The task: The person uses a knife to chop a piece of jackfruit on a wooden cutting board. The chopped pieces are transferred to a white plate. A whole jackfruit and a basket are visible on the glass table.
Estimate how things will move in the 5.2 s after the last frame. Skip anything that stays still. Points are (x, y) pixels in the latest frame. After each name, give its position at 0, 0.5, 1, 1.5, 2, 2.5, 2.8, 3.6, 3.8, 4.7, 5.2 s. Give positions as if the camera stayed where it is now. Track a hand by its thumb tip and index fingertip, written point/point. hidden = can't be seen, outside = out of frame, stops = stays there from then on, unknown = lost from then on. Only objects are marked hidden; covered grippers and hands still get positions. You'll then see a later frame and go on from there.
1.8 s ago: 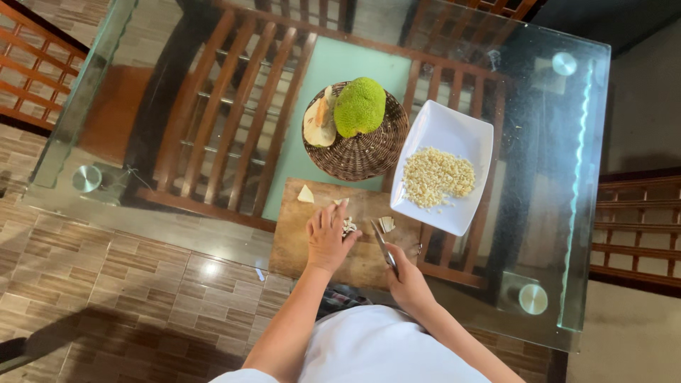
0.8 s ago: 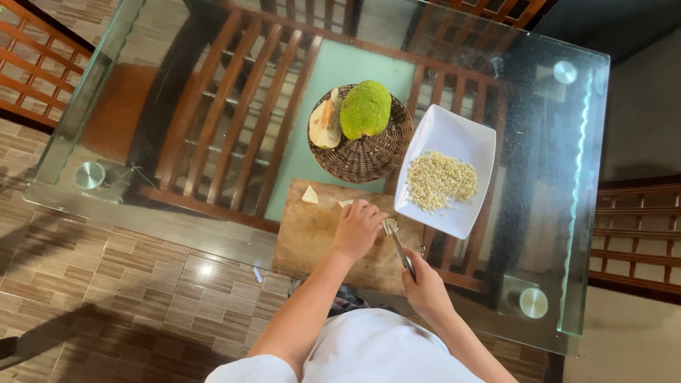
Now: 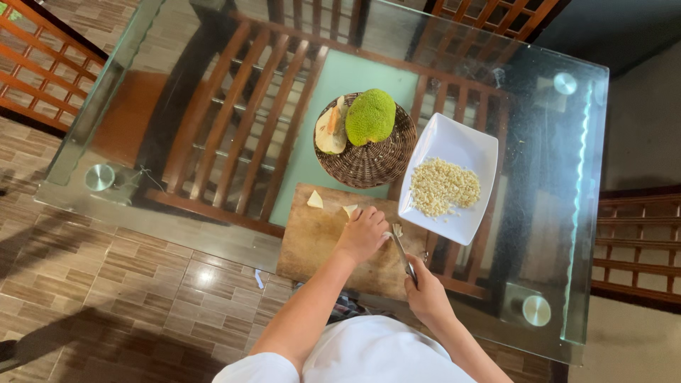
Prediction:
kitchen knife: (403, 256) (403, 259) (389, 250) (387, 248) (387, 252) (387, 250) (392, 250) (388, 251) (384, 249) (381, 249) (378, 244)
left hand: (387, 238)/(383, 229) (377, 243)/(371, 233) (378, 236)/(377, 236) (377, 242)/(376, 241) (378, 243)/(376, 240) (376, 244)/(376, 237) (376, 241)/(374, 240) (374, 240)/(374, 240) (373, 239)/(373, 239) (370, 240)/(370, 241) (372, 241)/(370, 243)
right hand: (407, 279)/(408, 255) (406, 276)/(406, 252) (396, 277)/(394, 250) (397, 282)/(393, 247) (395, 280)/(393, 254) (395, 278)/(393, 251) (397, 276)/(397, 251) (397, 283)/(396, 257) (392, 280)/(391, 254) (390, 280)/(387, 254) (390, 280)/(385, 246)

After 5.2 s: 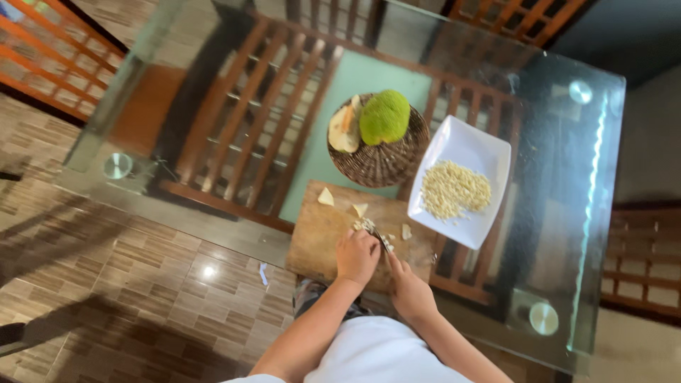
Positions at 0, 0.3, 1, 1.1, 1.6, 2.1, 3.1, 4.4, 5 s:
kitchen knife: (384, 249) (394, 254) (396, 253) (391, 251) (404, 257) (416, 263) (417, 267) (404, 258) (403, 258)
pale jackfruit slice: (406, 231) (406, 231) (406, 231) (406, 231) (406, 231) (409, 235) (404, 241) (396, 243) (396, 245)
small pile of diced jackfruit: (364, 224) (376, 230) (387, 241) (381, 239) (375, 234) (367, 229) stops
left hand: (378, 246)/(376, 248) (379, 240)/(379, 236) (389, 251)/(384, 219) (383, 247)/(377, 215) (388, 232)/(386, 230) (398, 237)/(405, 231) (401, 249)/(396, 245) (396, 250)/(395, 247) (394, 253)/(393, 250)
right hand: (395, 285)/(392, 251) (400, 279)/(398, 252) (398, 283)/(400, 255) (393, 280)/(395, 249) (406, 283)/(409, 258) (418, 289)/(421, 264) (419, 287)/(420, 263) (410, 290)/(409, 262) (409, 290)/(410, 262)

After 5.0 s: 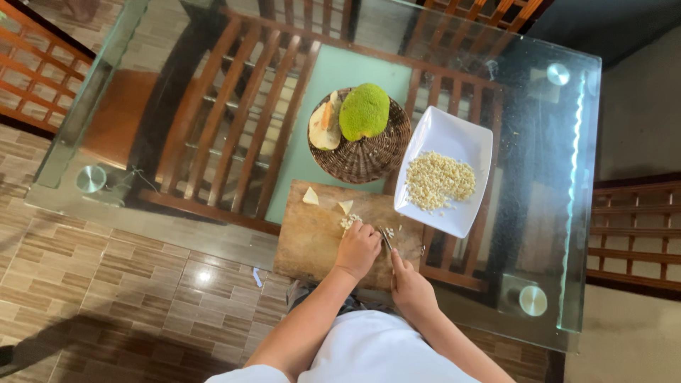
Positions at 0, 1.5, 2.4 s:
kitchen knife: (388, 246) (384, 248) (409, 245)
left hand: (379, 242)/(378, 239) (375, 239)/(374, 241) (394, 247)/(386, 226)
right hand: (396, 277)/(395, 249) (393, 280)/(390, 253) (411, 271)/(411, 244)

